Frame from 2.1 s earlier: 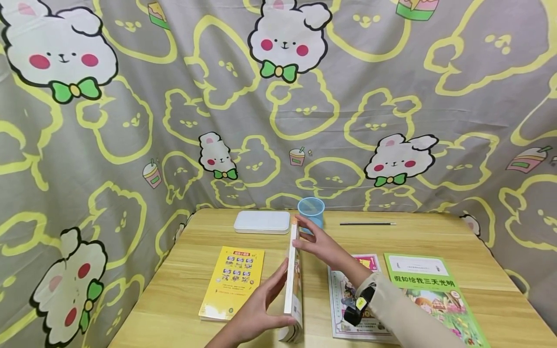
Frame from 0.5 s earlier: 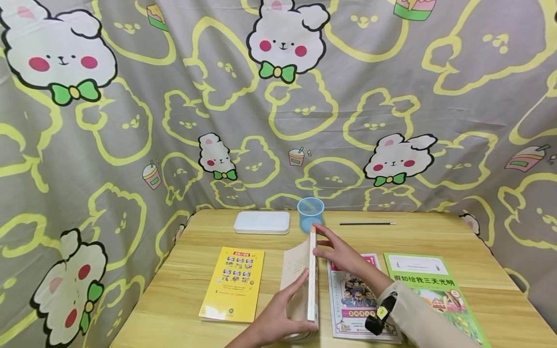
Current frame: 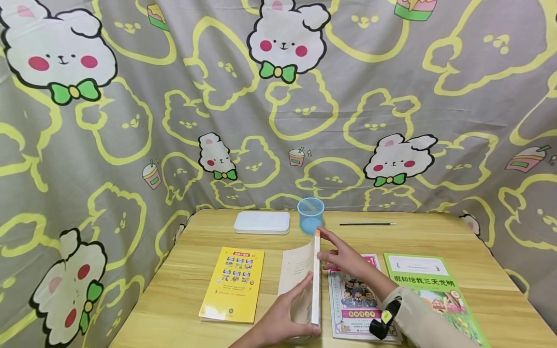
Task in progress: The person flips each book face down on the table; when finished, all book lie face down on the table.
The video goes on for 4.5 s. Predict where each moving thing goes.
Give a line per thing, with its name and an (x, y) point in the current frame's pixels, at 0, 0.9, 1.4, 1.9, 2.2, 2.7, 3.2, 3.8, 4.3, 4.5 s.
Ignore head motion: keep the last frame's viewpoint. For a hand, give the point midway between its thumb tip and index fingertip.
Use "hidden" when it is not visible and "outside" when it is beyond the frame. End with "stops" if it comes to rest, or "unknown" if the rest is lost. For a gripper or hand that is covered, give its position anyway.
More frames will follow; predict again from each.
left hand: (318, 301) (321, 308) (319, 320) (313, 326) (313, 328) (313, 329) (313, 330) (307, 332) stops
right hand: (318, 242) (320, 247) (321, 249) (324, 251) (326, 253) (328, 255) (328, 256) (325, 262) stops

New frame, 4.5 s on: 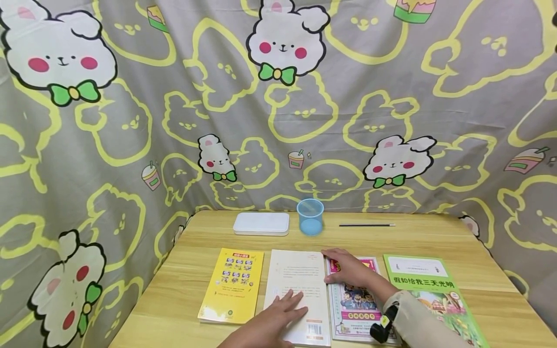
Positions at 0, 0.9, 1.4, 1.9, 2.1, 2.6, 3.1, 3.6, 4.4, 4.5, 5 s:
right hand: (323, 267) (324, 266) (329, 265) (345, 265) (351, 265) (362, 266) stops

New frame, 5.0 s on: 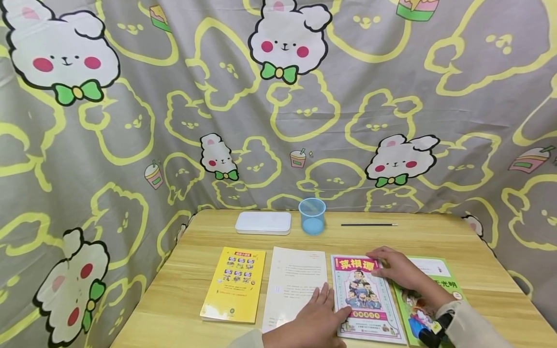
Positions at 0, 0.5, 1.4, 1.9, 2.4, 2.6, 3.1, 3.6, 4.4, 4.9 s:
pale blue book with pink title: (362, 295) (362, 294) (363, 294) (364, 293) (366, 293) (366, 292) (365, 291) (364, 289) (362, 287) (356, 284)
left hand: (353, 333) (352, 329) (352, 329) (356, 318) (352, 303) (348, 302) (348, 301) (350, 298) (354, 294) (355, 292)
right hand: (370, 266) (369, 266) (370, 266) (370, 266) (370, 265) (370, 265) (370, 265) (369, 264) (357, 252) (351, 242)

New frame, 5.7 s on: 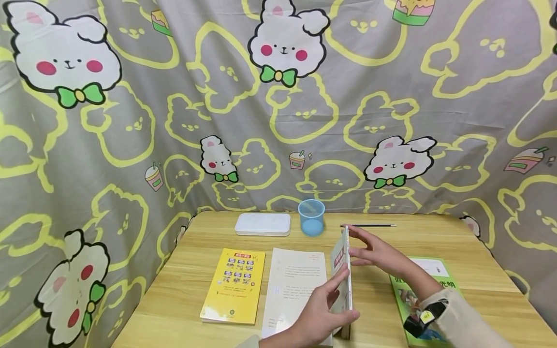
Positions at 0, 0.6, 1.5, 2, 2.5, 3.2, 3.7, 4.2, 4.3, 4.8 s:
pale blue book with pink title: (343, 282) (347, 282) (359, 283) (363, 285) (366, 288) (367, 291) (366, 293) (364, 294) stops
left hand: (356, 291) (360, 297) (369, 310) (377, 317) (379, 322) (375, 328) (370, 338) (365, 340) stops
right hand: (348, 238) (353, 239) (366, 241) (377, 246) (381, 251) (383, 254) (383, 259) (382, 265) (382, 266) (381, 271)

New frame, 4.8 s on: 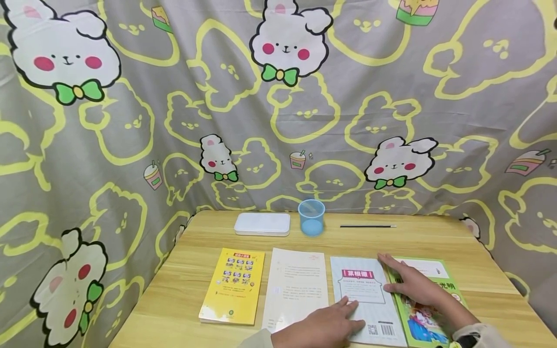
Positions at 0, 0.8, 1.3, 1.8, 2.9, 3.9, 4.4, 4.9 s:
left hand: (363, 341) (358, 341) (356, 341) (357, 340) (357, 341) (362, 342) (390, 335) (416, 328)
right hand: (381, 272) (380, 274) (379, 275) (388, 269) (431, 266) stops

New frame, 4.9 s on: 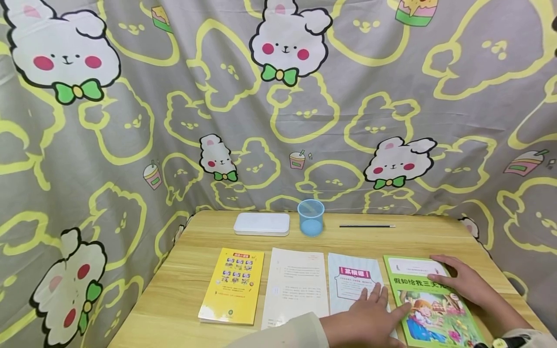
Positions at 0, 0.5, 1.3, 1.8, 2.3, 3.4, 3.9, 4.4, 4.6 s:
green illustrated book: (431, 302) (431, 302) (431, 301) (432, 300) (432, 299) (431, 296) (427, 294) (423, 290) (419, 289)
left hand: (415, 328) (423, 329) (423, 330) (425, 327) (422, 315) (419, 303) (420, 297) (422, 292) (424, 291)

